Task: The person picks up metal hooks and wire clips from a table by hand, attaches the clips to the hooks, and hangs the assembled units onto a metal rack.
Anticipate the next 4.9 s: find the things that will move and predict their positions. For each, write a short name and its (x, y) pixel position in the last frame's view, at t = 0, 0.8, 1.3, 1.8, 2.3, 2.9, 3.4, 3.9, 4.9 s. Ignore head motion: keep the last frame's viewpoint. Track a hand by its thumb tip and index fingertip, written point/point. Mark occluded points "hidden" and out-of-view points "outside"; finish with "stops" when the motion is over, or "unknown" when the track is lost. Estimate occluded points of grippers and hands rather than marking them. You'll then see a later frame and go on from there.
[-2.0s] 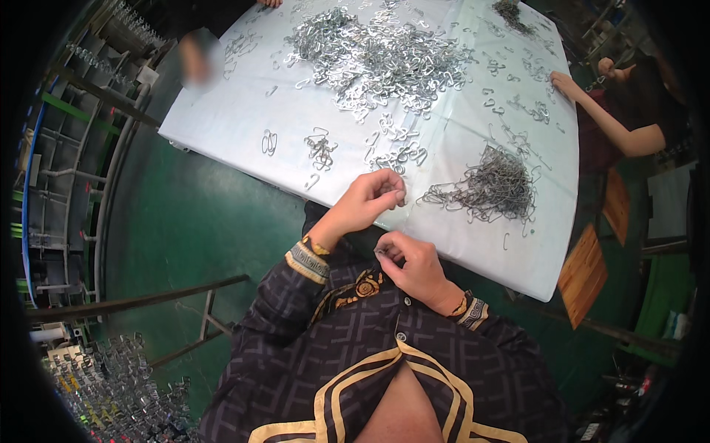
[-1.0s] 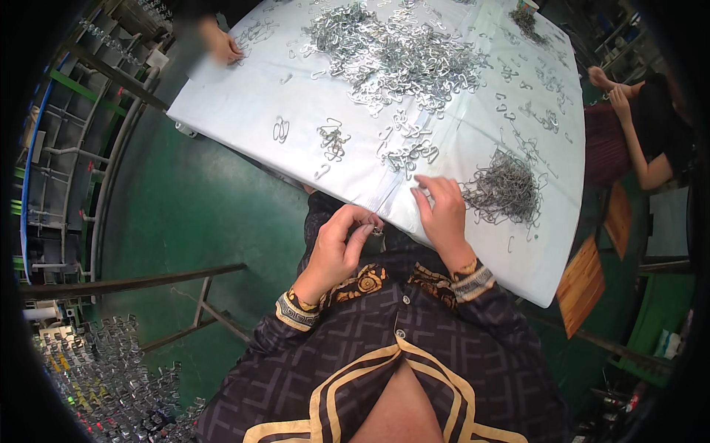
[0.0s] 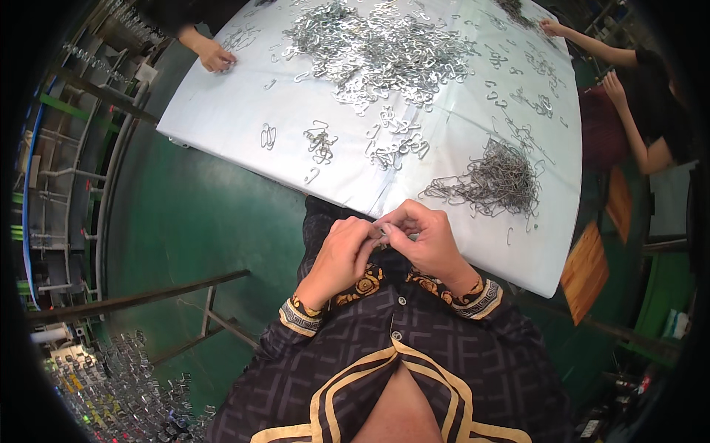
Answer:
chain of metal hooks and wire clips: (380, 238) (375, 252) (378, 243) (376, 234) (376, 235) (375, 235) (376, 238) (378, 240) (381, 248)
flat silver hook: (423, 150) (423, 150) (423, 150) (423, 150) (423, 150) (424, 149) (422, 152) (388, 215) hidden
thin wire clip: (430, 190) (444, 187) (406, 198) (374, 229) hidden hidden hidden hidden hidden
left hand: (375, 241)/(374, 238) (432, 187)/(432, 185) (398, 193)/(395, 190) (370, 236)/(366, 233) (367, 230)/(365, 227) (366, 232)/(363, 228) (368, 234)/(366, 228) (379, 232)/(373, 228) (435, 187)/(438, 185)
right hand: (385, 226)/(388, 227) (377, 254)/(386, 249) (377, 246)/(384, 241) (378, 237)/(385, 232) (378, 240)/(383, 231) (419, 157)/(424, 145) (422, 155)/(425, 151) (399, 218)/(398, 212) (383, 249)/(388, 243)

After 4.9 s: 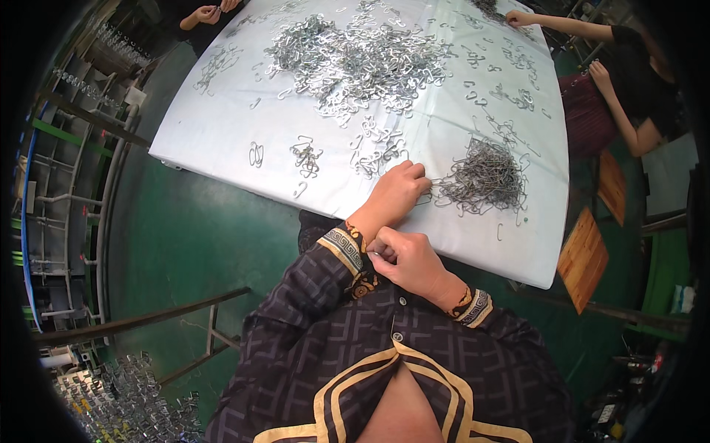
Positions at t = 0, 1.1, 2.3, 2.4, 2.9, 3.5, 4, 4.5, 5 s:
chain of metal hooks and wire clips: (372, 255) (369, 239) (362, 246) (364, 247) (374, 237) (372, 245) stops
flat silver hook: (405, 155) (405, 155) (398, 160) (392, 183) (381, 219) hidden hidden hidden hidden
left hand: (422, 191)/(424, 188) (362, 237)/(360, 235) (354, 238)/(356, 235) (358, 236)/(360, 234) (367, 235)/(368, 232) (392, 190)/(396, 186) (386, 179)/(384, 175) (397, 191)/(394, 188) (334, 162)/(334, 160)
right hand: (373, 255)/(378, 249) (367, 245)/(377, 241) (414, 169)/(406, 161) (407, 182)/(398, 173) (387, 216)/(387, 205) (380, 245)/(375, 237) (383, 245)/(378, 234) (377, 252)/(371, 240) (379, 252)/(373, 238)

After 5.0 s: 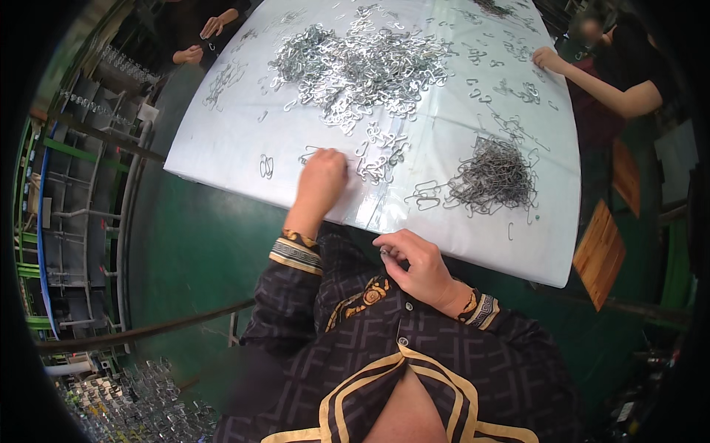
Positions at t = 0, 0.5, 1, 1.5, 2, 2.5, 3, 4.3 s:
chain of metal hooks and wire clips: (384, 251) (382, 252) (386, 247) (377, 245) (370, 245) (367, 246) (367, 251) (372, 244)
flat silver hook: hidden hidden hidden hidden hidden (404, 162) (418, 165) (405, 188)
thin wire clip: (427, 186) (429, 185) (393, 185) (370, 236) hidden hidden hidden hidden
left hand: (342, 170)/(342, 168) (417, 185)/(415, 184) (391, 184)/(388, 185) (368, 244)/(365, 244) (357, 239)/(359, 236) (355, 242)/(354, 241) (360, 242)/(361, 235) (367, 242)/(367, 236)
right hand: (388, 257)/(380, 243) (387, 258)/(377, 244) (389, 252)/(384, 236) (382, 248)/(378, 226) (406, 203)/(404, 183) (404, 165)/(405, 155) (423, 159)/(426, 157) (404, 179)/(406, 181)

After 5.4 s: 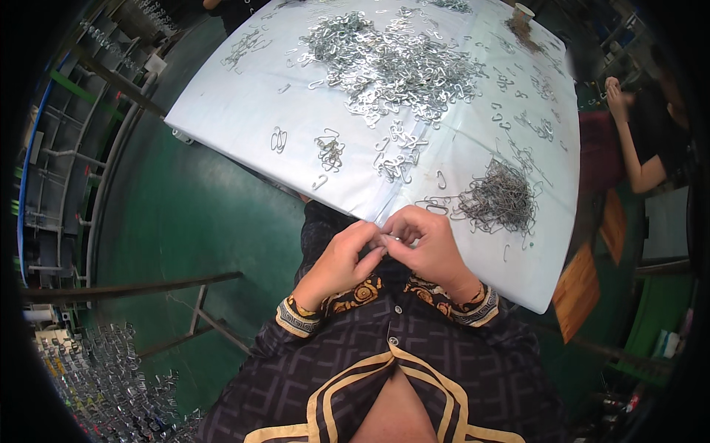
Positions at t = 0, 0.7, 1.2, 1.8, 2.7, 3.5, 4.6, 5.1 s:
chain of metal hooks and wire clips: (383, 244) (385, 256) (394, 249) (395, 239) (389, 245) (403, 241) (395, 247) (398, 241)
flat silver hook: (440, 179) (440, 179) (440, 179) (440, 179) (439, 182) (412, 226) hidden hidden
left hand: (382, 252)/(380, 243) (428, 199)/(429, 197) (417, 186)/(417, 184) (387, 235)/(386, 230) (378, 234)/(379, 232) (397, 242)/(398, 232) (408, 196)/(411, 187) (397, 203)/(396, 199)
right hand: (384, 239)/(392, 235) (382, 258)/(392, 254) (388, 250)/(396, 247) (388, 242)/(398, 239) (445, 187)/(446, 190) (418, 230)/(414, 218) (403, 248)/(399, 237) (406, 243)/(405, 231)

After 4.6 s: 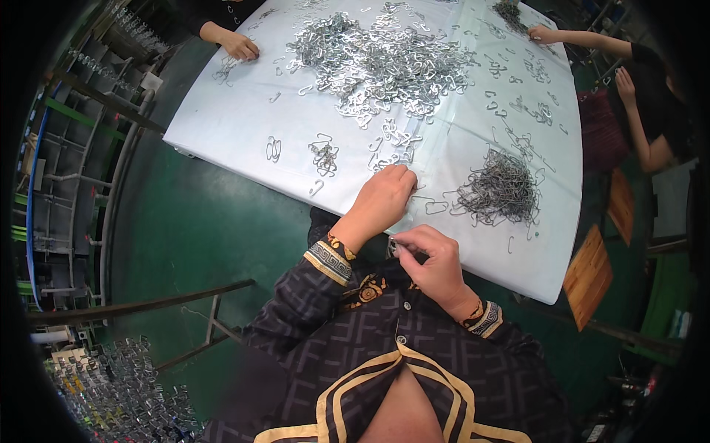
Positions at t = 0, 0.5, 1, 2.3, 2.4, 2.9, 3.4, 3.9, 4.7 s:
chain of metal hooks and wire clips: (393, 248) (395, 241) (391, 242) (417, 196) (407, 201) (420, 200) (402, 238) (387, 252) (386, 251)
left hand: (404, 194)/(407, 185) (391, 204)/(391, 199) (385, 227)/(387, 223) (407, 217)/(399, 218) (405, 216)/(395, 218) (407, 223)/(401, 224) (390, 209)/(392, 203) (397, 199)/(396, 196) (387, 206)/(384, 206)
right hand: (401, 248)/(396, 238) (404, 243)/(401, 231) (399, 243)/(397, 232) (414, 200)/(421, 179) (406, 199)/(416, 189) (425, 200)/(428, 196) (433, 212)/(435, 206) (419, 253)/(422, 249) (413, 248)/(417, 244)

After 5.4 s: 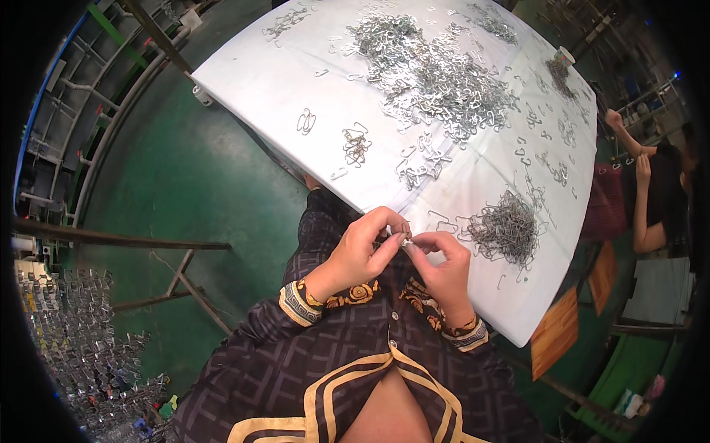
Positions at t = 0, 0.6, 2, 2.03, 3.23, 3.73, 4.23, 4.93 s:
chain of metal hooks and wire clips: (404, 240) (383, 240) (384, 245) (384, 245) (401, 261) (398, 249) (407, 244) (399, 244)
flat silver hook: hidden (422, 175) (427, 202) (427, 203) hidden hidden hidden hidden
thin wire clip: (437, 216) hidden hidden hidden (447, 223) (410, 223) (411, 234) hidden
left hand: (399, 236)/(402, 230) (389, 240)/(394, 232) (395, 242)/(398, 236) (396, 242)/(399, 236) (435, 215)/(434, 213) (409, 225)/(405, 225) (404, 236)/(404, 232) (393, 239)/(395, 234)
right hand: (412, 247)/(416, 241) (418, 177)/(423, 171) (435, 206)/(434, 200) (433, 207)/(433, 201) (414, 266)/(417, 261) (416, 254)/(417, 252) (416, 244)/(420, 237) (427, 180)/(432, 167)

